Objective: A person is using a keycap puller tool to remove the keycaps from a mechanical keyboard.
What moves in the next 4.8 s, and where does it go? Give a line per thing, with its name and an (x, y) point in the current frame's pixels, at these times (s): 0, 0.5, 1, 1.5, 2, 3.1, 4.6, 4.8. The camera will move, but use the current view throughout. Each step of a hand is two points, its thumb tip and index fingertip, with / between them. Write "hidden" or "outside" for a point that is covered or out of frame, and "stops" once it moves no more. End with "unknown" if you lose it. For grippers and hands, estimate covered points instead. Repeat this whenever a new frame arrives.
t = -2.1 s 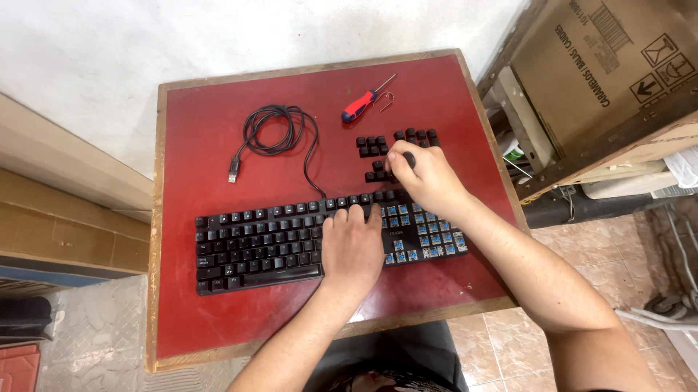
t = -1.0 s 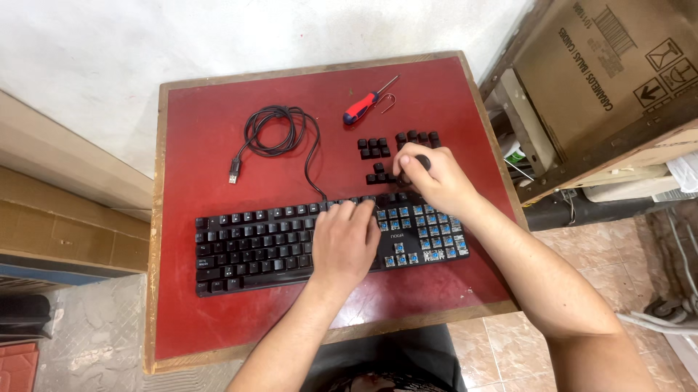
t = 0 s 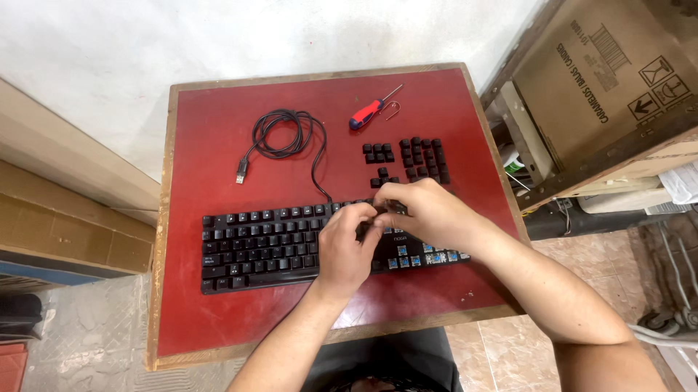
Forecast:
black wire keycap puller: (397, 206) (386, 125) (367, 119) (369, 122) (425, 95) (420, 179) (429, 158) (431, 165)
red and blue screwdriver: (371, 110) (371, 110) (359, 119) (360, 118) (374, 115) stops
black keycap: (365, 225) hidden hidden hidden (367, 138) stops
left hand: (381, 219)/(375, 211) (389, 223)/(385, 212) (395, 228)/(393, 224) (392, 226)/(391, 226) (383, 225)/(384, 218) (403, 240)/(390, 212) (404, 237)/(389, 211) (404, 230)/(388, 209)
right hand: (380, 215)/(379, 210) (385, 139)/(381, 126) (365, 135)/(369, 127) (364, 142)/(368, 134) (410, 88)/(398, 92) (407, 167)/(405, 180) (422, 145)/(415, 162) (421, 152)/(413, 169)

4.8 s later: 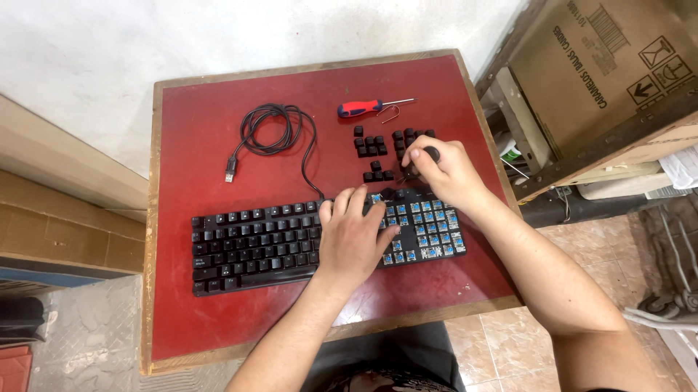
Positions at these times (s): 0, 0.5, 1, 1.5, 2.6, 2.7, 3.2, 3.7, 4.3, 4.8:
black wire keycap puller: (423, 159) (425, 171) (421, 171) (395, 197) (375, 115) (375, 115) (403, 100) (434, 165) (420, 177) (425, 160)
black keycap: (388, 194) (374, 207) (359, 204) (358, 209) (368, 131) stops
left hand: (398, 226)/(381, 205) (381, 211)/(375, 193) (367, 208)/(371, 194) (369, 211)/(364, 193) (354, 208)/(353, 195) (355, 207)/(354, 195) (373, 220)/(379, 214) (376, 224)/(379, 218) (394, 231)/(386, 211) (406, 228)/(390, 208)
right hand: (413, 146)/(405, 163) (426, 152)/(405, 167) (420, 155)/(400, 167) (376, 191)/(362, 187) (368, 128)/(368, 126) (368, 128)/(368, 125) (396, 97)/(380, 96) (431, 152)/(419, 162) (411, 169)/(407, 174) (421, 152)/(412, 163)

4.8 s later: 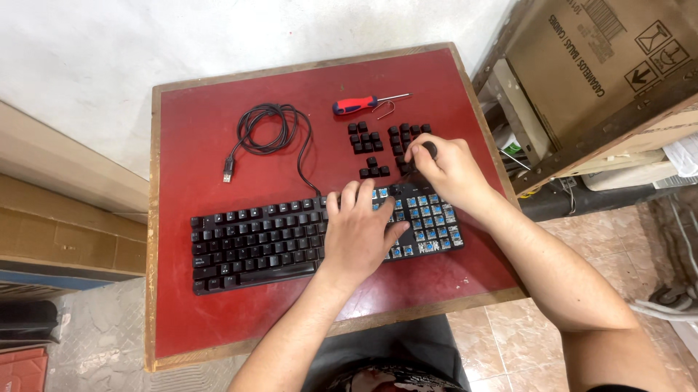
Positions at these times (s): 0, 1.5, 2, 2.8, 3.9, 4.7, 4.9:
black wire keycap puller: (422, 155) (426, 178) (419, 180) (370, 120) (396, 107) (462, 206) (458, 211)
black keycap: (396, 189) (411, 193) (411, 191) (374, 127) stops
left hand: (404, 223)/(389, 204) (382, 210)/(379, 192) (380, 212)/(376, 196) (382, 212)/(377, 199) (342, 199)/(351, 183) (250, 224)/(229, 212) (249, 230)/(230, 214)
right hand: (417, 147)/(408, 158) (419, 178)/(415, 178) (414, 189)/(410, 180) (386, 125)/(374, 119) (401, 115)/(393, 106) (452, 215)/(445, 193) (448, 211)/(445, 183)

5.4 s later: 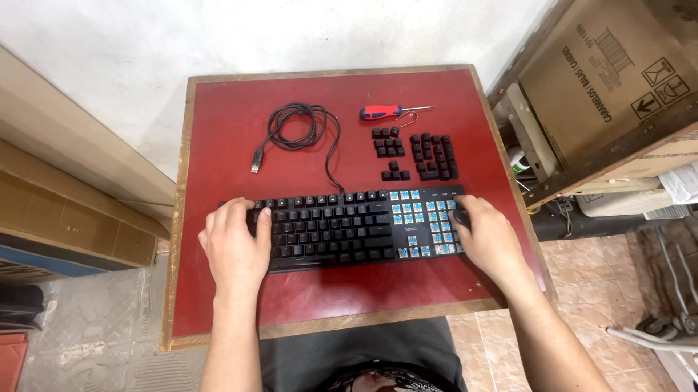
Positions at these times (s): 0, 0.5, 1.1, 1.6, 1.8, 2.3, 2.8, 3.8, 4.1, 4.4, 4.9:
black wire keycap puller: (462, 218) (479, 214) (485, 220) (482, 223) (481, 236) (478, 247) (508, 236) (480, 241) (477, 235) stops
coiled black USB cable: (297, 127) (297, 127) (297, 127) (297, 127) (297, 127) (297, 127) (297, 127) (297, 127) (295, 125) (250, 150) (213, 186)
left hand: (266, 213)/(254, 207) (260, 214)/(250, 210) (256, 215)/(248, 210) (256, 215)/(248, 210) (256, 216)/(248, 210) (257, 215)/(250, 210) (259, 215)/(252, 210) (274, 169)/(263, 136) (294, 158)/(295, 129) (254, 178)/(247, 173) (212, 215)/(204, 219)
right hand: (457, 220)/(456, 199) (469, 213)/(458, 199) (466, 225)/(464, 216) (465, 225)/(462, 220) (475, 240)/(464, 228) (488, 258)/(468, 233) (496, 238)/(475, 214) (467, 242)/(463, 211) (465, 237)/(466, 210) (467, 233)/(467, 217) (469, 228)/(470, 220)

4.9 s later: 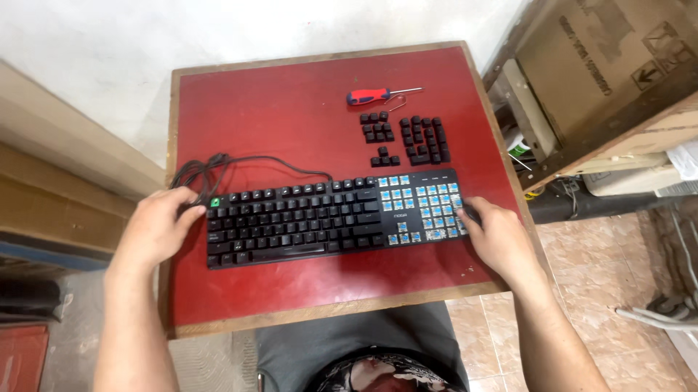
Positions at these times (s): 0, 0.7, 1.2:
left hand: (202, 208)/(195, 212) (142, 201)/(137, 191) (150, 191)/(158, 189)

